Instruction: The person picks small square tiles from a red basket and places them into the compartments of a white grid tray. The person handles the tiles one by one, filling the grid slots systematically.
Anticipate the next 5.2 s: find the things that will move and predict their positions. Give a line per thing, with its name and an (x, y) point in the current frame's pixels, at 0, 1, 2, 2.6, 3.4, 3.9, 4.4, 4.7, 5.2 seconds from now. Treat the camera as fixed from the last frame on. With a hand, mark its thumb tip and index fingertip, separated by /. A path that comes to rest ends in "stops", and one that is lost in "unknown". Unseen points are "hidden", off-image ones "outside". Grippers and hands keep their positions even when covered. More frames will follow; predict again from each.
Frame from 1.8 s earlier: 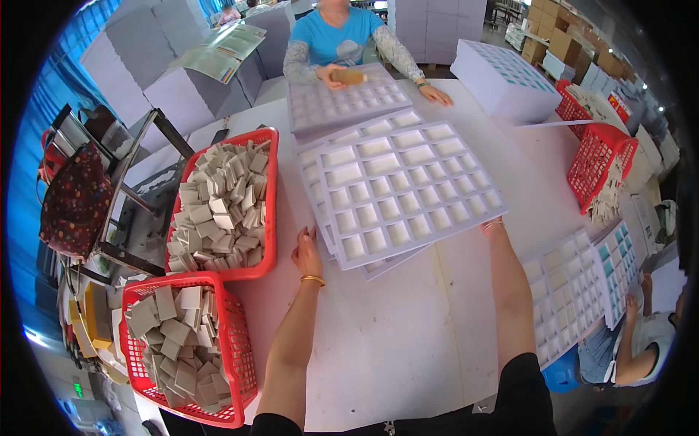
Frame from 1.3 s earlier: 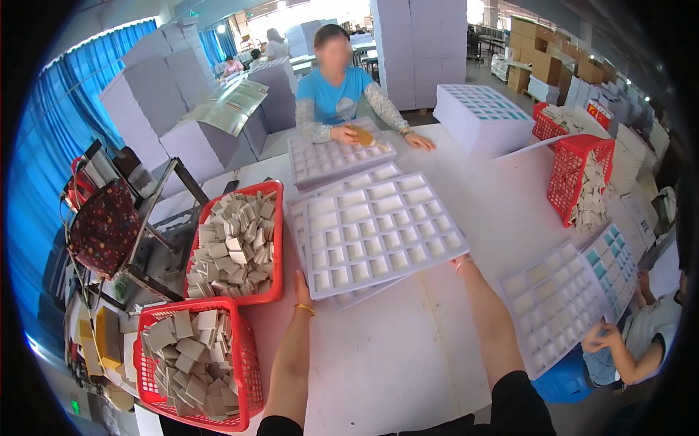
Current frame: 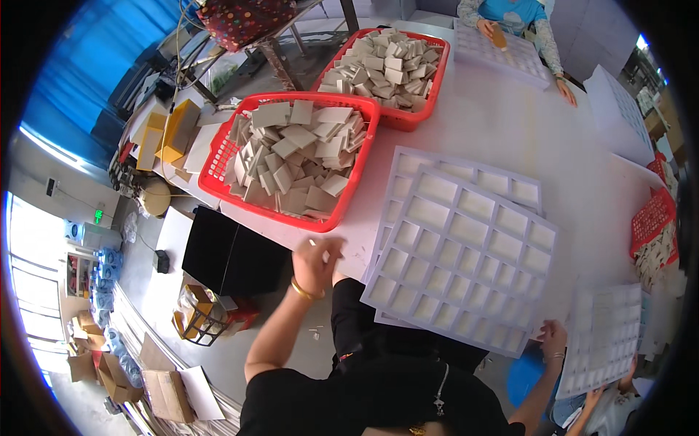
large beige tile: hidden hidden (477, 214) (468, 229) stops
large beige tile: hidden hidden (525, 206) (516, 206) (474, 204) stops
left hand: (336, 247)/(338, 243) (326, 160)/(326, 135) (470, 233)/(483, 201) (450, 232)/(459, 211) (452, 263)/(468, 246) (392, 102)/(394, 89) (376, 97)/(381, 91) (379, 103)/(379, 100) (382, 108)/(388, 106)
right hand: (547, 327)/(544, 323) (509, 272)/(509, 266) (513, 236)/(530, 219) (512, 233)/(524, 216) (484, 222)/(481, 211) (476, 231)/(470, 218) stops

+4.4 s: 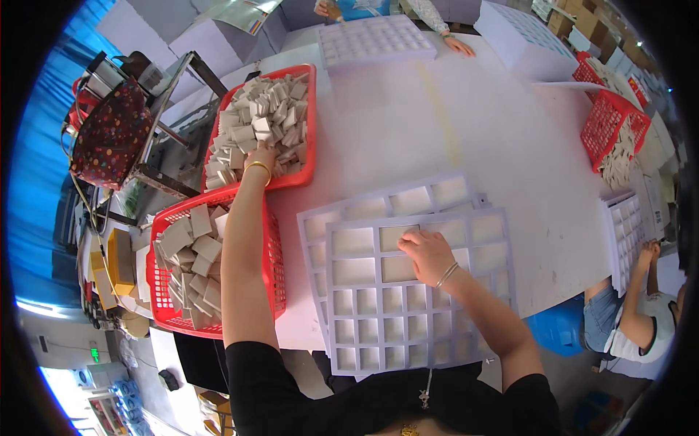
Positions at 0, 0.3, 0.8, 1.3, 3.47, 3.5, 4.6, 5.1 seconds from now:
small beige tile: hidden hidden hidden hidden (373, 291) (375, 291) (394, 293) (395, 294)
small beige tile: hidden hidden hidden hidden hidden hidden (370, 298) (419, 317)
left hand: (268, 159)/(271, 149) (273, 164)/(273, 161) (276, 170)/(282, 165) (274, 156)/(275, 151) (359, 294)/(356, 285) (361, 293)/(358, 284) (362, 295)/(361, 286) (372, 300)/(374, 293)
right hand: (417, 258)/(402, 246) (416, 256)/(404, 246) (415, 256)/(403, 246) (415, 255)/(404, 247) (422, 285)/(420, 280) (421, 285)/(419, 280) (398, 284)/(399, 275) (428, 315)/(428, 307)

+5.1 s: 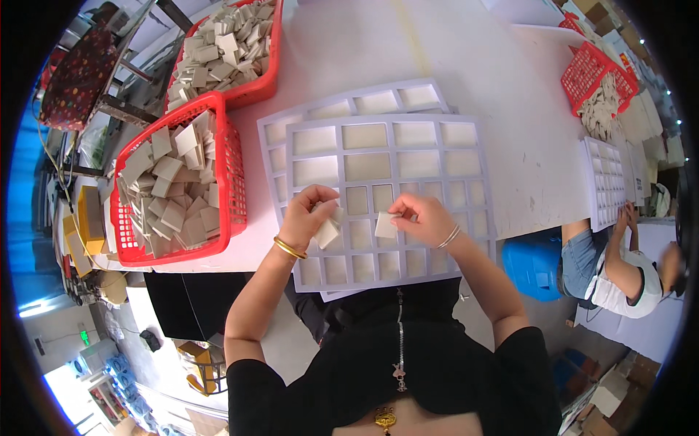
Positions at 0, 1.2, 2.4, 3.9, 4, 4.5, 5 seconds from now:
white grid tray: (390, 199) (390, 199) (394, 200) (604, 173) stops
small beige tile: (328, 230) (361, 237) (366, 235) (366, 235) (366, 235) (366, 235) hidden
large beige tile: hidden hidden hidden hidden hidden (297, 149) (352, 125)
large beige tile: hidden hidden hidden (193, 137) (195, 141) (319, 133) (385, 108)
left hand: (334, 204)/(336, 197) (285, 241)/(281, 230) (300, 302)/(293, 301) (206, 158)/(186, 147) (200, 161)/(182, 147) (295, 169)/(290, 135) (340, 148)/(341, 118)
right hand: (395, 221)/(396, 212) (367, 228)/(364, 223) (493, 208)/(495, 199) (549, 171)/(559, 152) (533, 164)/(542, 144) (345, 152)/(350, 122) (398, 113)/(400, 113)

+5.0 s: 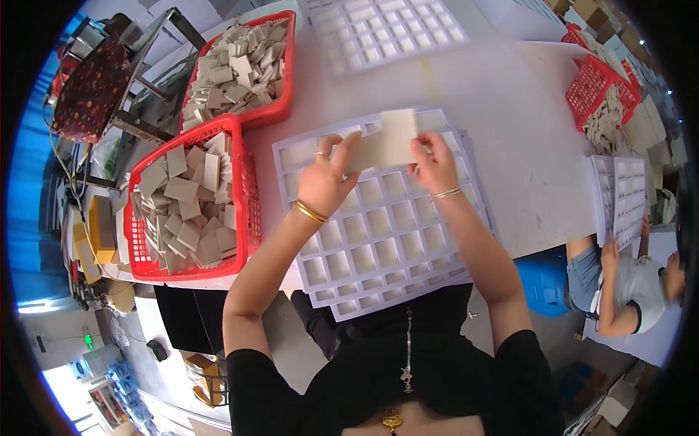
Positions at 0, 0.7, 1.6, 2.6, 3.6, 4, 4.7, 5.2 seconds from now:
large beige tile: (367, 152) (353, 167) (354, 168) hidden (351, 166) stops
large beige tile: (399, 136) (382, 120) (346, 144) hidden (343, 140) stops
small beige tile: hidden hidden hidden (336, 162) (348, 198) stops
small beige tile: hidden hidden hidden (347, 161) (372, 192) stops
left hand: (355, 175)/(356, 146) (337, 191)/(341, 177) (337, 197)/(341, 185) (329, 164)/(331, 151) (342, 198)/(348, 190) (340, 203)/(344, 201) (261, 91)/(255, 85) (238, 88)/(230, 91)
right hand: (411, 141)/(413, 140) (401, 121)/(402, 113) (352, 140)/(354, 127) (353, 160)/(357, 156) (376, 186)/(372, 178) (376, 198)/(373, 195) (378, 211)/(372, 205) (376, 209)/(371, 202)

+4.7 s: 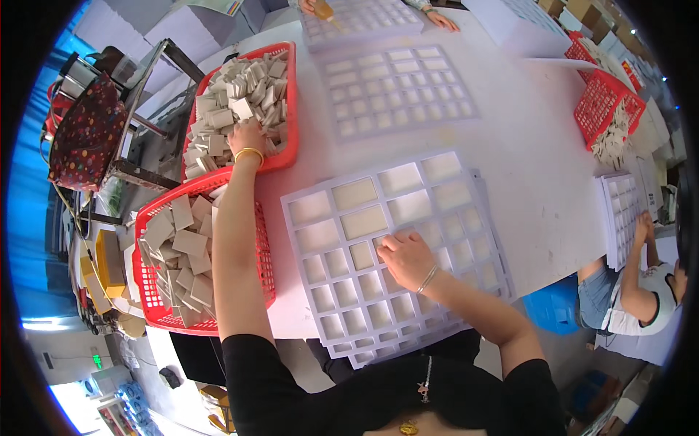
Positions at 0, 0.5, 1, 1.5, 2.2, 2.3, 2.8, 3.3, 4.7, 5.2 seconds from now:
white grid tray: (391, 245) (391, 245) (391, 245) (391, 245) (391, 245) (391, 245) (391, 245) (391, 245) (482, 215) (550, 222)
small beige tile: hidden hidden (317, 187) (318, 238) (365, 263) (362, 262) (370, 283) (371, 281) (472, 264) hidden
small beige tile: hidden (248, 134) (340, 190) (367, 242) (376, 285) (380, 285) (396, 280) (393, 279) (493, 262) hidden
left hand: (264, 133)/(257, 127) (240, 132)/(232, 134) (318, 183)/(312, 188) (306, 216)/(316, 210) (349, 260)/(351, 262) (346, 260)/(347, 261) (362, 278)/(358, 273) (361, 290)/(361, 287) (406, 294)/(399, 278) (349, 264)/(369, 246)
right hand: (391, 261)/(385, 256) (389, 260)/(384, 253) (358, 199)/(365, 167) (367, 235)/(368, 209) (382, 274)/(384, 259) (384, 272)/(384, 256) (402, 270)/(397, 260) (397, 274)/(398, 273) (577, 233)/(574, 228) (589, 225)/(595, 216)

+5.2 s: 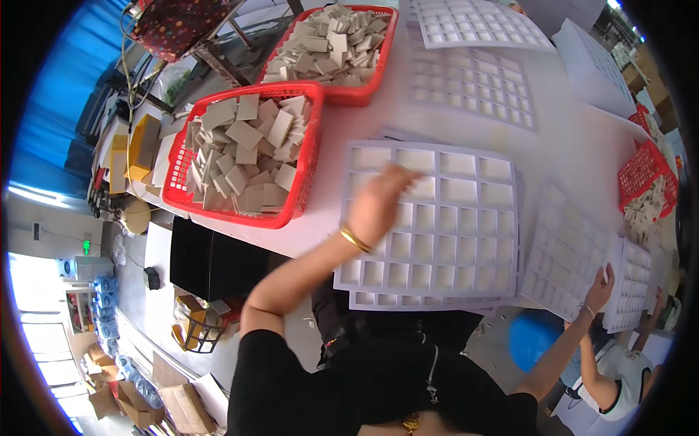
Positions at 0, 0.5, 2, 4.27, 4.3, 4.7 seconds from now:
white grid tray: (568, 253) (630, 281) stops
large beige tile: hidden (290, 115) (419, 160) (415, 192) stops
large beige tile: hidden (296, 109) (438, 187) (413, 163) stops
left hand: (396, 189)/(420, 177) (297, 124)/(286, 100) (408, 181)/(433, 147) (392, 210)/(397, 200) stops
right hand: (602, 269)/(609, 264) (578, 240)/(583, 229) (454, 152)/(432, 138) (402, 172)/(402, 171) (398, 173)/(399, 173) (419, 164)/(420, 166)

